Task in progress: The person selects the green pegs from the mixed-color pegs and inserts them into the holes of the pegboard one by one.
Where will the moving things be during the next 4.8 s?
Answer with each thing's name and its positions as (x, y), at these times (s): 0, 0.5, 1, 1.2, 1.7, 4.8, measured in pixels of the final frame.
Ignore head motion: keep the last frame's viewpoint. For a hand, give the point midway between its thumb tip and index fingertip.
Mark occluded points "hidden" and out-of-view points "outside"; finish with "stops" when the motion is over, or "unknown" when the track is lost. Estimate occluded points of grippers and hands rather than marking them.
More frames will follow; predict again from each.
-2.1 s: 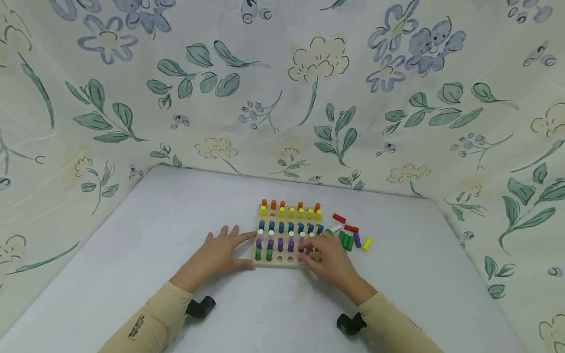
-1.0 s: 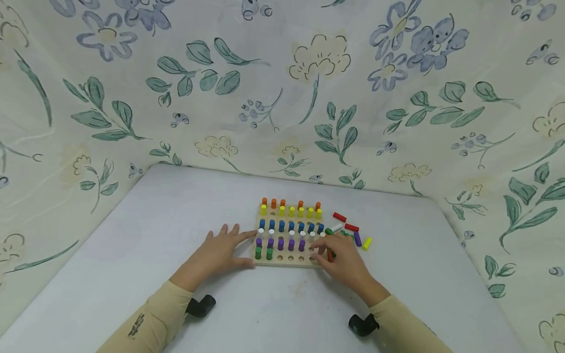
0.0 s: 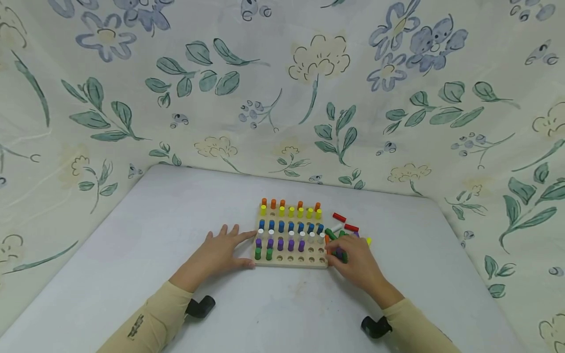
right hand: (311, 253) (319, 254) (324, 253) stops

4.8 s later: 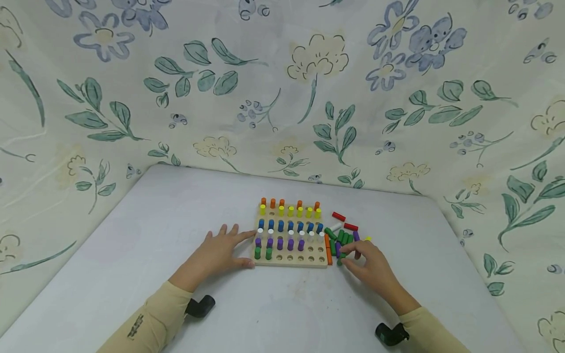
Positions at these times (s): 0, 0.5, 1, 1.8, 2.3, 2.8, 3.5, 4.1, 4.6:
green wooden peg: (341, 259) (336, 259) (333, 258) (324, 259) (320, 258) (313, 257) (304, 256) (299, 257) (294, 256)
right hand: (326, 255) (321, 254) (317, 254) (310, 254) (304, 254) (298, 253) (290, 251) (284, 251) (279, 252)

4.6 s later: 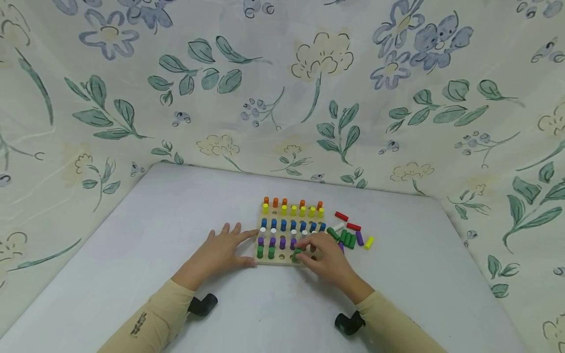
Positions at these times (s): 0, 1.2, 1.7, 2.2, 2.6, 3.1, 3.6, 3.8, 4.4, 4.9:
green wooden peg: (297, 255) (283, 253) stops
right hand: (281, 250) (268, 249) (270, 250) (276, 251) (280, 252) (288, 252) (295, 251) (299, 251) (307, 251) (315, 248)

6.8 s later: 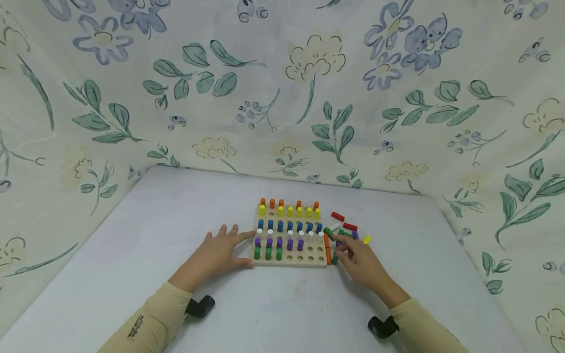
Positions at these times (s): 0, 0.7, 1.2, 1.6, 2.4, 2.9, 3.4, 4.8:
green wooden peg: (335, 258) (336, 258) (335, 258) (335, 258) (328, 257) (323, 257) (317, 256) (294, 254)
right hand: (319, 243) (319, 252) (318, 255) (319, 252) (313, 251) (308, 252) (301, 252) (279, 250)

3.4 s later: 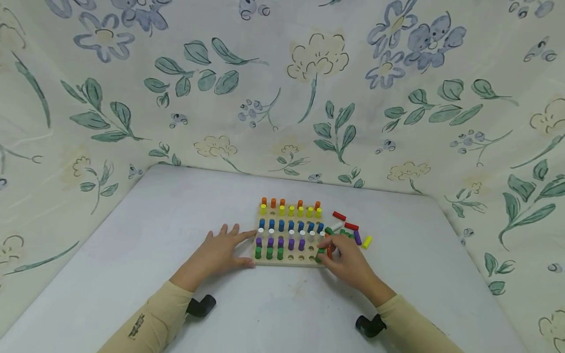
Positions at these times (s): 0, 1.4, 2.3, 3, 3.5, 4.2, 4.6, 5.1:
green wooden peg: (320, 255) (296, 253) (292, 253) stops
right hand: (303, 250) (281, 249) (276, 250) (277, 251) (282, 252) (292, 252) (297, 253) (305, 252)

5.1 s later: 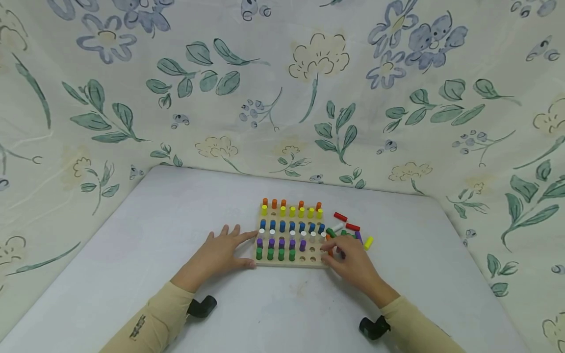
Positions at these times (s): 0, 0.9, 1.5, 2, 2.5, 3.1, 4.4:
right hand: (307, 252) (321, 247) (329, 245) (335, 238) stops

